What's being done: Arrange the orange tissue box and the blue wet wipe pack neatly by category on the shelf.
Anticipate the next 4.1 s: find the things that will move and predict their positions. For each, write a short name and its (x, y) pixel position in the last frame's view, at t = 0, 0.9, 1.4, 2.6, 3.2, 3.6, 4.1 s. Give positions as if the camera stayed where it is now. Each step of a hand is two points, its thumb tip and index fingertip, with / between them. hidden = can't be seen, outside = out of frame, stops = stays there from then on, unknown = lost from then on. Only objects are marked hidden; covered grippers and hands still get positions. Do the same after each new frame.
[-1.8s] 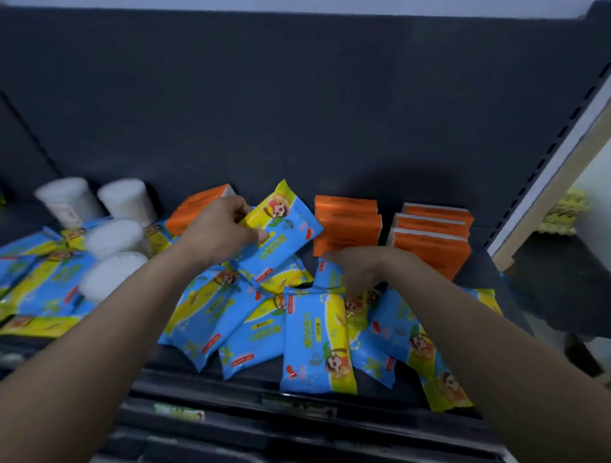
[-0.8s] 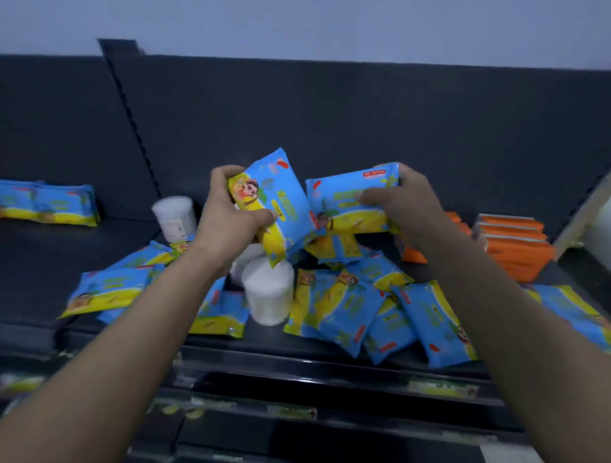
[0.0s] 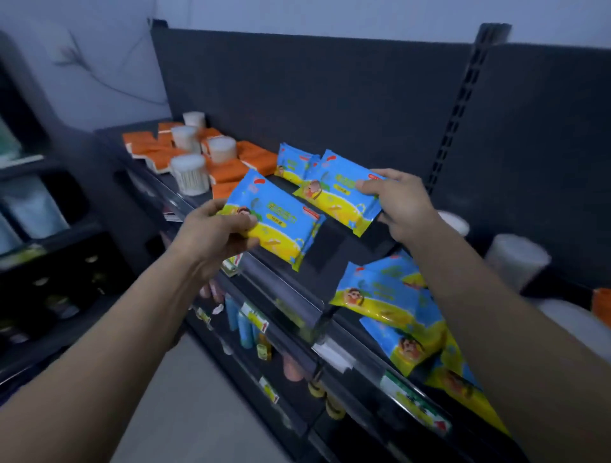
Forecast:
blue wet wipe pack: (273, 219) (272, 148) (287, 170) (283, 166) stops
blue wet wipe pack: (342, 191) (315, 167) (315, 178) (305, 170) stops
orange tissue pack: hidden hidden (208, 138) (208, 138) (206, 156) (215, 159) (318, 172)
orange tissue pack: hidden (237, 200) (237, 200) (237, 200) (240, 206) (248, 200) (370, 226)
left hand: (255, 219)/(249, 206) (264, 154)/(272, 146) (273, 165)/(280, 152) (256, 149)/(257, 142) (225, 175)/(233, 168) (228, 174)/(240, 164) (331, 163)/(329, 179)
right hand: (351, 186)/(359, 176) (331, 171)/(335, 165) (334, 182)/(337, 175) (280, 164)/(290, 160) (231, 195)/(256, 190) (243, 192)/(256, 193) (373, 213)/(384, 224)

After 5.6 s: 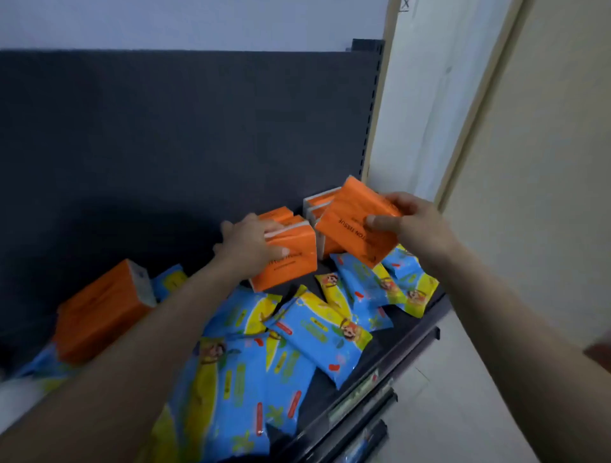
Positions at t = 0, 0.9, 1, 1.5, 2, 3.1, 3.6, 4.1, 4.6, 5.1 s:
orange tissue pack: (286, 256) (263, 264) (275, 234) (275, 234) (275, 234) hidden hidden hidden hidden hidden
orange tissue pack: (359, 221) (309, 250) (300, 258) (322, 252) (328, 261) (328, 261) hidden hidden hidden hidden
blue wet wipe pack: (368, 279) (368, 279) (368, 279) (368, 279) (372, 277) (278, 277) hidden hidden hidden hidden
blue wet wipe pack: (401, 261) (401, 261) (401, 261) (401, 256) (401, 252) (361, 225) hidden hidden hidden hidden
left hand: (288, 246)/(283, 225) (260, 249)/(263, 240) (257, 253)/(260, 248) (314, 259)/(318, 253) (376, 272)/(350, 272) (290, 283)/(261, 280) unknown
right hand: (366, 220)/(369, 200) (311, 247)/(299, 220) (303, 257)/(292, 230) (333, 239)/(336, 227) (386, 259)/(388, 239) (321, 216)/(331, 187) outside unknown

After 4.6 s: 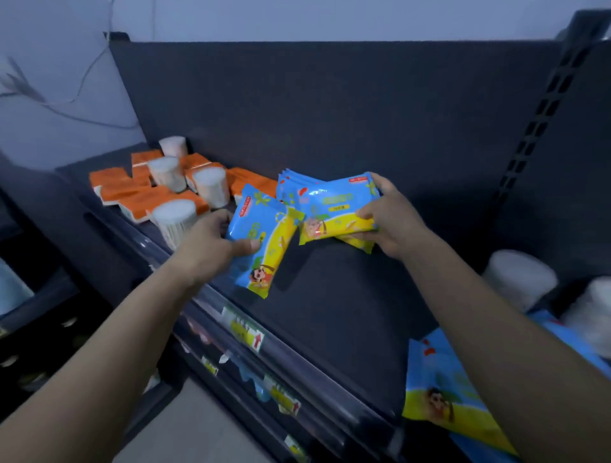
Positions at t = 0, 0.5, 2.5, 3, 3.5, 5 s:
blue wet wipe pack: (262, 241) (275, 204) (248, 183) stops
blue wet wipe pack: (338, 207) (330, 208) (331, 221) (331, 221) (331, 221) hidden
orange tissue pack: (183, 199) (183, 199) (183, 199) (174, 192) (165, 185) (274, 172)
orange tissue pack: (260, 185) (260, 185) (260, 185) (261, 196) (260, 197) (362, 247)
left hand: (260, 244)/(250, 230) (272, 209)/(276, 195) unknown
right hand: (358, 215)/(359, 173) (353, 218)/(362, 203) (231, 189)/(249, 181) (244, 192)/(265, 190) (244, 192)/(262, 185) (341, 233)/(370, 239)

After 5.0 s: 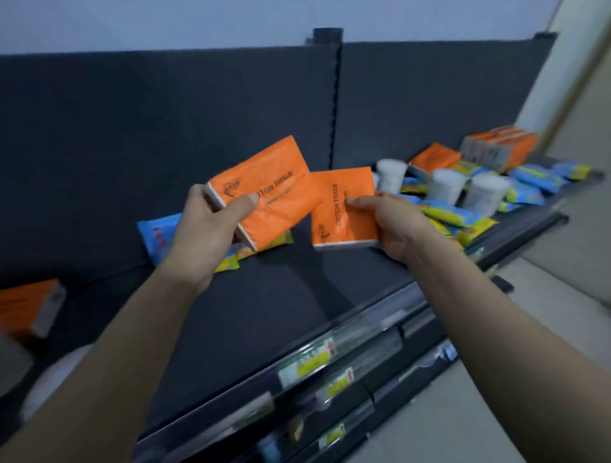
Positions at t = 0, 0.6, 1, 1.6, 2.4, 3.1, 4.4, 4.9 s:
orange tissue pack: (264, 193) (593, 171) (601, 151) (561, 117) (556, 125) (559, 132) (571, 144) (579, 140)
orange tissue pack: (344, 208) outside outside (585, 130) (535, 145) (545, 139) stops
blue wet wipe pack: hidden hidden hidden (549, 174) (549, 174) (551, 178) (593, 129) (596, 128)
left hand: (259, 191)/(239, 185) (576, 181)/(557, 162) (595, 143)/(578, 141) (547, 120)/(542, 110) (543, 133)/(534, 124) (544, 141)/(540, 131) (554, 149)/(547, 137) (580, 159)/(565, 161)
right hand: (342, 203)/(346, 198) outside outside (587, 128)/(595, 120) (549, 139)/(543, 133) (540, 170)/(535, 169) (586, 126)/(579, 120) (586, 124)/(584, 119)

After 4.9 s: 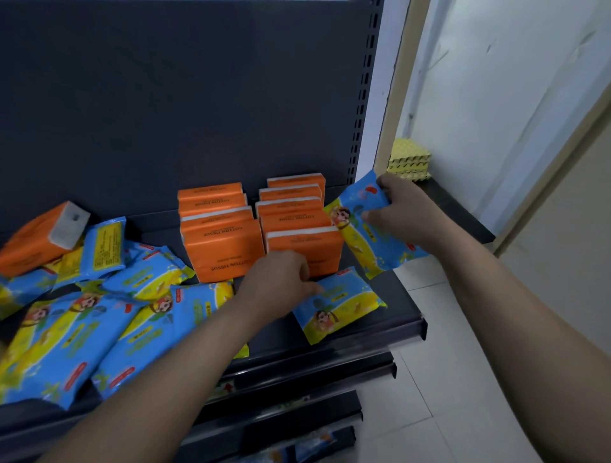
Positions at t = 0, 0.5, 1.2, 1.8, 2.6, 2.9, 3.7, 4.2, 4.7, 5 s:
blue wet wipe pack: (372, 225) (375, 227) (69, 239) outside outside outside outside outside outside outside
blue wet wipe pack: (340, 305) (333, 300) outside hidden hidden outside outside outside outside outside
left hand: (324, 287)/(302, 279) (329, 304)/(313, 289) outside unknown
right hand: (361, 210)/(366, 196) (360, 210)/(359, 196) (10, 208)/(44, 198) unknown

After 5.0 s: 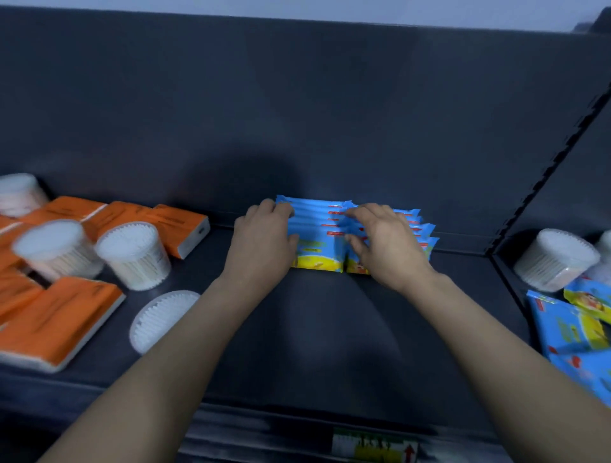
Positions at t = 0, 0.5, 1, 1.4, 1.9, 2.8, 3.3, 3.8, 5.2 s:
orange tissue pack: (59, 321) (59, 321) (73, 315) (50, 297) (120, 184) outside outside outside outside
orange tissue pack: (178, 228) (178, 228) (175, 226) (175, 227) (238, 196) outside outside outside outside
left hand: (293, 228)/(290, 207) (80, 279)/(61, 264) (74, 332)/(26, 313) (42, 303)/(17, 286) (103, 182)/(95, 191) outside outside outside outside
right hand: (347, 232)/(345, 208) (188, 235)/(188, 207) (158, 232)/(197, 222) (170, 238)/(192, 223) (245, 187)/(263, 174) outside outside outside outside

